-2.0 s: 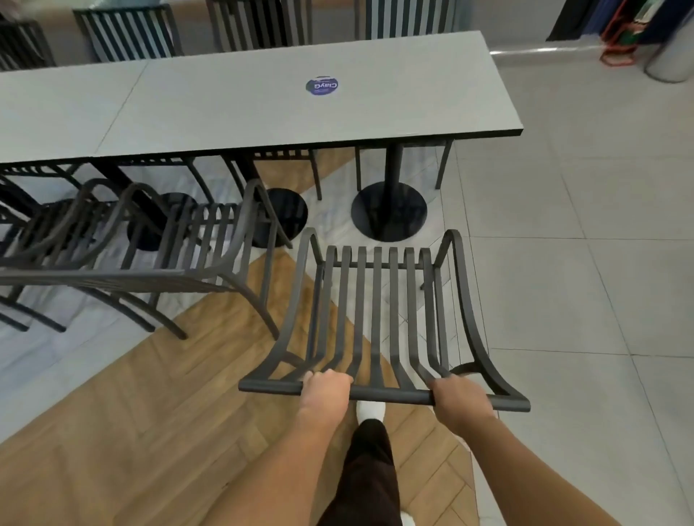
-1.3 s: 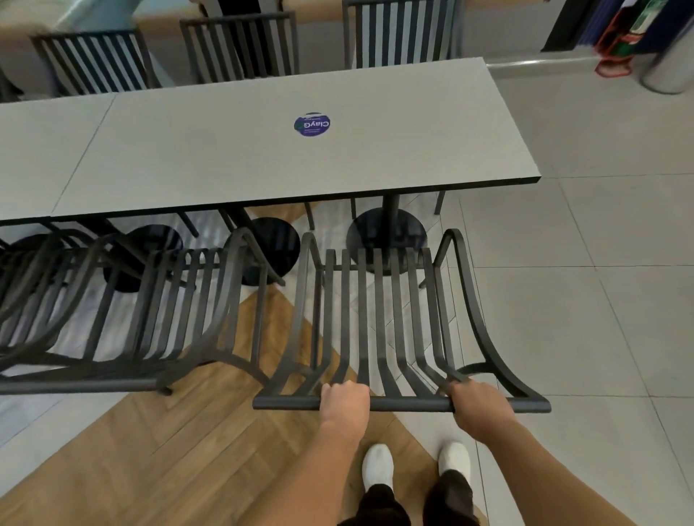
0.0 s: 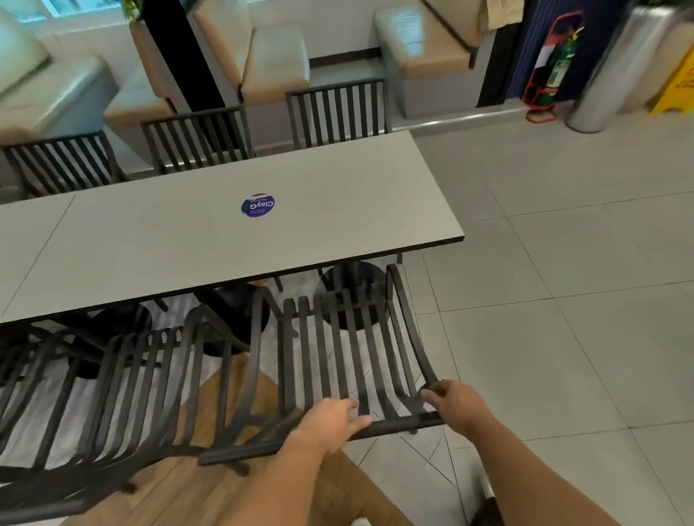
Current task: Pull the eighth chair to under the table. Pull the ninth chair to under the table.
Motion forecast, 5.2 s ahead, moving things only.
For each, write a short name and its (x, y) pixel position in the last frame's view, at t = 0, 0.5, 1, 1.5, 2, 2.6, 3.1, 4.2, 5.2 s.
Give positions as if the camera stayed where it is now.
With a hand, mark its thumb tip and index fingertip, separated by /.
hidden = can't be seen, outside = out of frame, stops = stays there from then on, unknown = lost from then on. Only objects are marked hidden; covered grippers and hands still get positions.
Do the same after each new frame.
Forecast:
dark gray slatted armchair: (331, 369) (340, 385) stops
left hand: (370, 417)/(357, 399) (523, 351)/(517, 355) (533, 265)/(528, 270) (494, 172)/(491, 182) (483, 129)/(482, 139) (462, 98)/(463, 104) (410, 81)/(410, 87) (363, 67)/(367, 75) (351, 77)/(355, 79)
right hand: (423, 392)/(428, 399) (580, 348)/(584, 358) (585, 266)/(588, 279) (539, 165)/(543, 179) (521, 128)/(524, 138) (491, 92)/(492, 100) (435, 69)/(438, 76) (364, 49)/(364, 56) (320, 67)/(319, 74)

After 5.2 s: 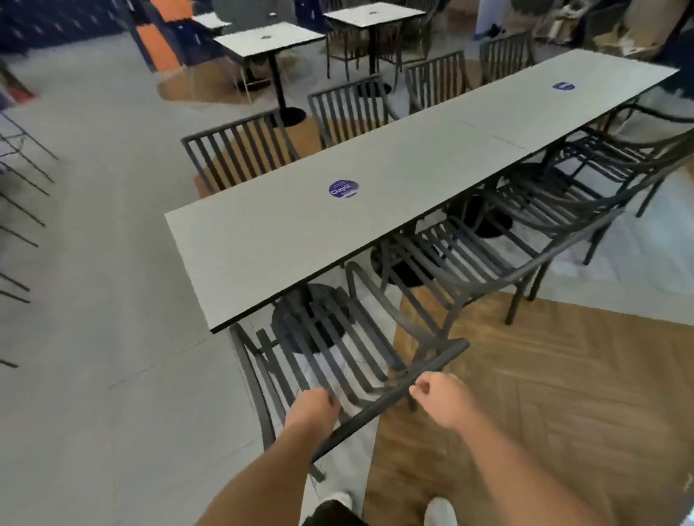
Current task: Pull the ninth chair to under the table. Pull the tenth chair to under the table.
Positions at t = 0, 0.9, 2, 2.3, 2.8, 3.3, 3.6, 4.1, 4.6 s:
dark gray slatted armchair: (345, 363) (337, 371) (344, 358) (345, 347) (345, 339) (344, 335) stops
left hand: (331, 397)/(329, 412) (352, 436)/(329, 438) (326, 427)/(327, 418) (327, 399)/(328, 395) (328, 377)/(330, 375) (356, 368)/(346, 362) (410, 313)/(398, 316) (473, 269)/(468, 281) (507, 253)/(500, 261)
right hand: (413, 385)/(417, 389) (399, 399)/(393, 378) (416, 363)/(407, 365) (414, 340)/(402, 341) (409, 321)/(397, 321) (401, 331)/(397, 323) (435, 290)/(434, 292) (517, 252)/(516, 259) (548, 237)/(546, 243)

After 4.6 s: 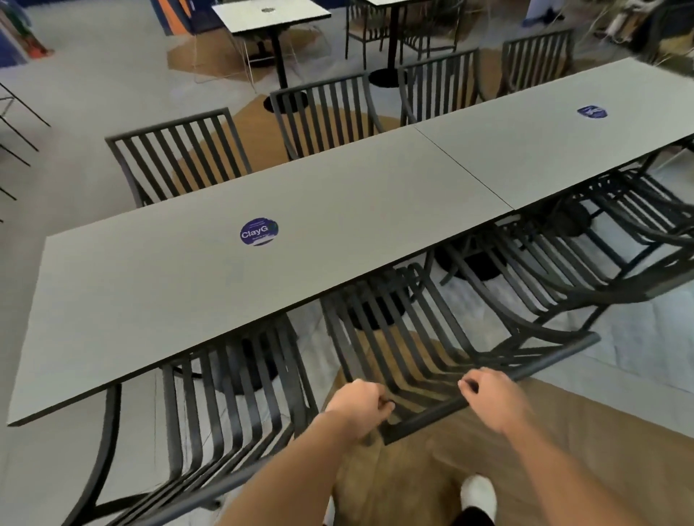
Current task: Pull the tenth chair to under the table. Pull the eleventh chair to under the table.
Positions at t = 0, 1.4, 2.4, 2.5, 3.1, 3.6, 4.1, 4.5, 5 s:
dark gray slatted armchair: (428, 347) (426, 344) (435, 324) (433, 321) (431, 321) (430, 316) (429, 321) stops
left hand: (391, 401)/(384, 405) (437, 413)/(437, 397) (450, 362)/(450, 349) (447, 357)/(446, 344) (442, 360)/(441, 346) (471, 359)/(452, 348) (578, 292)/(562, 300) (620, 277)/(604, 287) (630, 258)/(612, 267)
right hand: (463, 380)/(462, 382) (522, 383)/(513, 366) (530, 331)/(515, 320) (525, 325)/(511, 315) (519, 327)/(504, 317) (522, 321)/(514, 314) (623, 269)/(631, 278) (670, 263)/(681, 271) (681, 247)/(687, 254)

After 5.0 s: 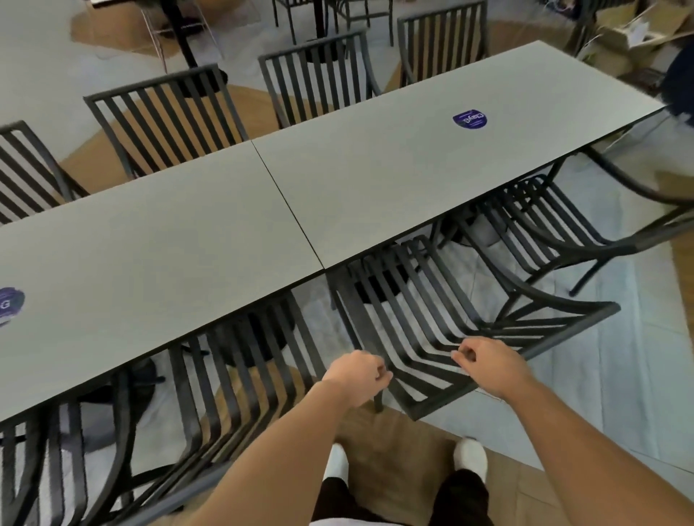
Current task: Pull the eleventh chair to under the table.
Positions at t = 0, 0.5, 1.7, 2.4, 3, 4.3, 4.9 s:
dark gray slatted armchair: (445, 320) (445, 320) (435, 311) (435, 298) (441, 295) (444, 287) (442, 292)
left hand: (389, 369)/(379, 373) (467, 370)/(453, 374) (466, 366)/(464, 350) (458, 335)/(458, 317) (468, 333)/(465, 316) (532, 303)/(508, 300) (604, 256)/(586, 265)
right hand: (454, 352)/(463, 360) (519, 341)/(533, 346) (541, 344)/(529, 328) (525, 307)/(519, 298) (536, 306)/(527, 296) (572, 256)/(572, 262) (639, 227)/(638, 236)

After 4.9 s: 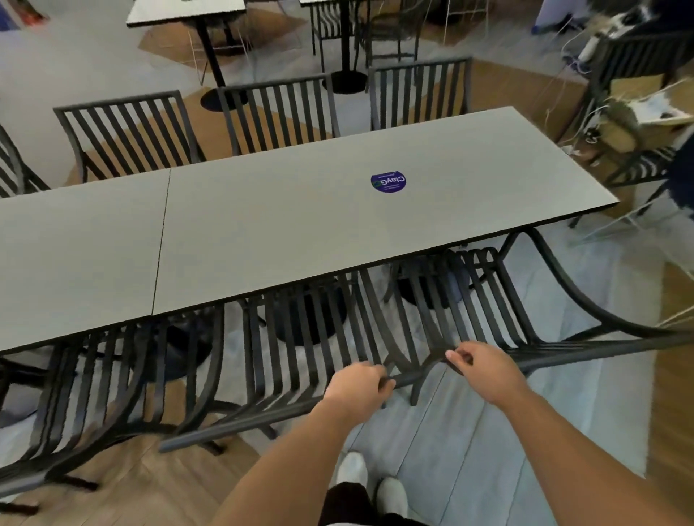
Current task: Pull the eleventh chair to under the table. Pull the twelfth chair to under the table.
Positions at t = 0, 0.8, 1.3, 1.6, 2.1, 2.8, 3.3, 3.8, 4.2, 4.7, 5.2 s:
dark gray slatted armchair: (499, 309) (499, 309) (488, 323) (492, 324) (508, 306) (525, 294) (523, 297) (523, 296) (527, 294) (535, 290) (556, 282)
left hand: (392, 378)/(383, 381) (521, 355)/(500, 355) (516, 368)/(506, 360) (504, 363)/(507, 356) (535, 331)/(536, 327) (559, 332)/(562, 321) (544, 338)/(547, 324) (530, 334)/(535, 320) (537, 335)/(536, 329) (541, 334)/(542, 330) (612, 304)/(563, 299)
right hand: (450, 351)/(456, 360) (562, 344)/(564, 342) (592, 356)/(586, 344) (591, 352)/(585, 342) (612, 317)/(603, 307) (646, 305)/(638, 300) (633, 314)/(622, 307) (624, 312)/(606, 302) (651, 306)/(635, 300) (650, 306)/(639, 299) (661, 289)/(656, 292)

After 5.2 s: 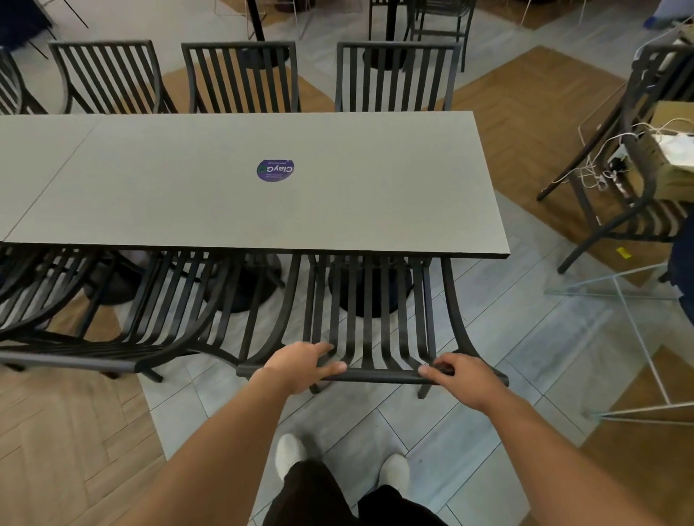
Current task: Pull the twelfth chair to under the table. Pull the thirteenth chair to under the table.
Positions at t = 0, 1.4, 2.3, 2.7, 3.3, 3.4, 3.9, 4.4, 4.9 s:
dark gray slatted armchair: (371, 323) (393, 163) stops
left hand: (347, 365)/(331, 343) (557, 229)/(546, 239) (506, 83)/(500, 97) (494, 54)/(492, 66) (436, 34)/(437, 45) (428, 36)/(429, 46) (418, 41)/(419, 49) (430, 30)/(428, 40) (423, 38)/(422, 47)
right hand: (421, 368)/(434, 369) (630, 227)/(628, 235) (544, 77)/(544, 84) (516, 44)/(515, 51) (456, 16)/(455, 24) (445, 12)/(444, 20) (406, 20)/(403, 29) (402, 15)/(397, 23) (391, 28)/(387, 34)

